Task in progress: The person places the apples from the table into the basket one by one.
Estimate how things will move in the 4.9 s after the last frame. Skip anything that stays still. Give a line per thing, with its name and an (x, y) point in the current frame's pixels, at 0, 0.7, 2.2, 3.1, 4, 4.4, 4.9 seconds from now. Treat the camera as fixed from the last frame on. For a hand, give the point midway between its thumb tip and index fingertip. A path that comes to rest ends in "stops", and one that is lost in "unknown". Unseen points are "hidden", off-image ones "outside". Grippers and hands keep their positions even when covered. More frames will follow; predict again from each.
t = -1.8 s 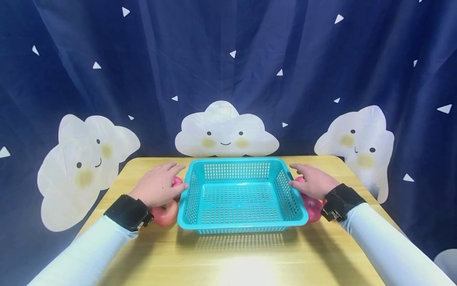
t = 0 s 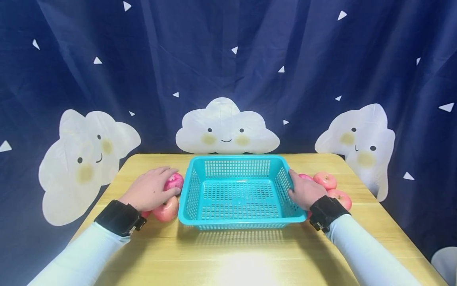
light red apple: (166, 209) (166, 209) (171, 207) (171, 207) (168, 196) (172, 186) (190, 176)
left hand: (176, 181) (174, 190) (175, 206) (177, 209) (173, 196) (178, 186) (194, 176)

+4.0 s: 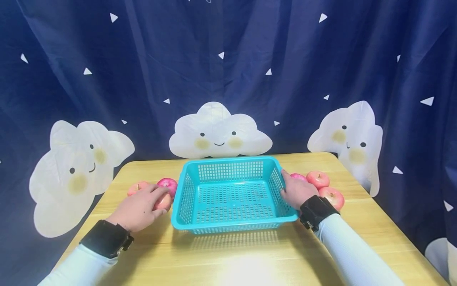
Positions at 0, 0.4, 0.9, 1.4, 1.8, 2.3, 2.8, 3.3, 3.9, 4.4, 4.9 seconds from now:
light red apple: (161, 201) (164, 191) (181, 180) (206, 174) (223, 173) (242, 172) (254, 171) (263, 174) (263, 178) (263, 182) (263, 183)
left hand: (166, 201) (171, 191) (186, 181) (210, 175) (228, 174) (247, 173) (259, 172) (267, 174) (269, 179) (266, 184) (267, 185)

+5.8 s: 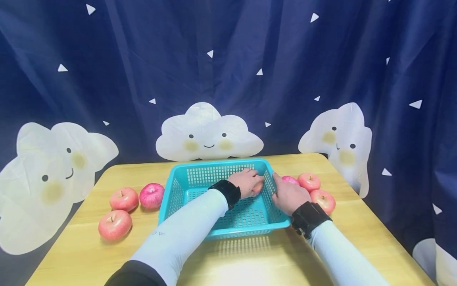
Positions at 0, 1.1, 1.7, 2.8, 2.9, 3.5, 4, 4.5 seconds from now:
left hand: (260, 186) (252, 187) (237, 184) (188, 174) (183, 173) (158, 175) (157, 185) (160, 189)

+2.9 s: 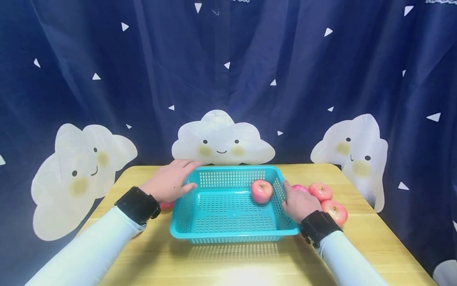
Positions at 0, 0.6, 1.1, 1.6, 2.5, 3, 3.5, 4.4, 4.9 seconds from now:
dark pink apple: (166, 203) (166, 203) (166, 203) (168, 193) (171, 193) (170, 191) (166, 183) (186, 175) (212, 179)
left hand: (198, 175) (174, 176) (172, 185) (174, 190) (176, 193) (174, 192) (170, 183) (190, 175) (216, 181)

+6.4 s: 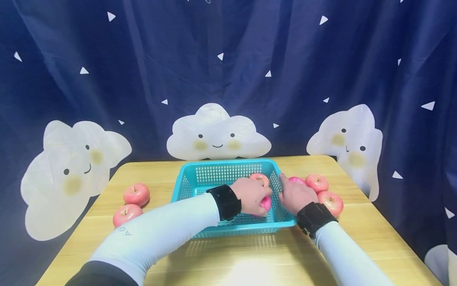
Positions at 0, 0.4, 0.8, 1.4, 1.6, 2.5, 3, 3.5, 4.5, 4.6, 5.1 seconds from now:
dark pink apple: (262, 204) (267, 211) stops
left hand: (265, 204) (271, 211) (274, 213) (274, 217) (274, 217) (258, 209) (239, 199) (217, 187) (168, 186) (163, 189) (149, 201)

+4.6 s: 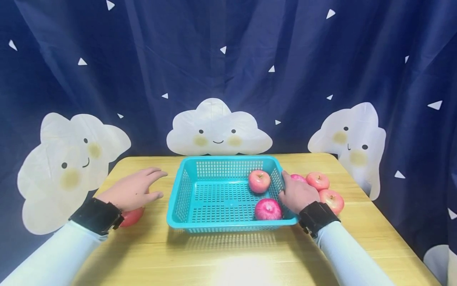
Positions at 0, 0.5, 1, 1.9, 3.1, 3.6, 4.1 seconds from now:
light red apple: (130, 215) (130, 215) (130, 215) (130, 218) (146, 205) (164, 191) (186, 188)
left hand: (163, 185) (148, 197) (138, 208) (137, 216) (151, 205) (170, 188) (190, 189)

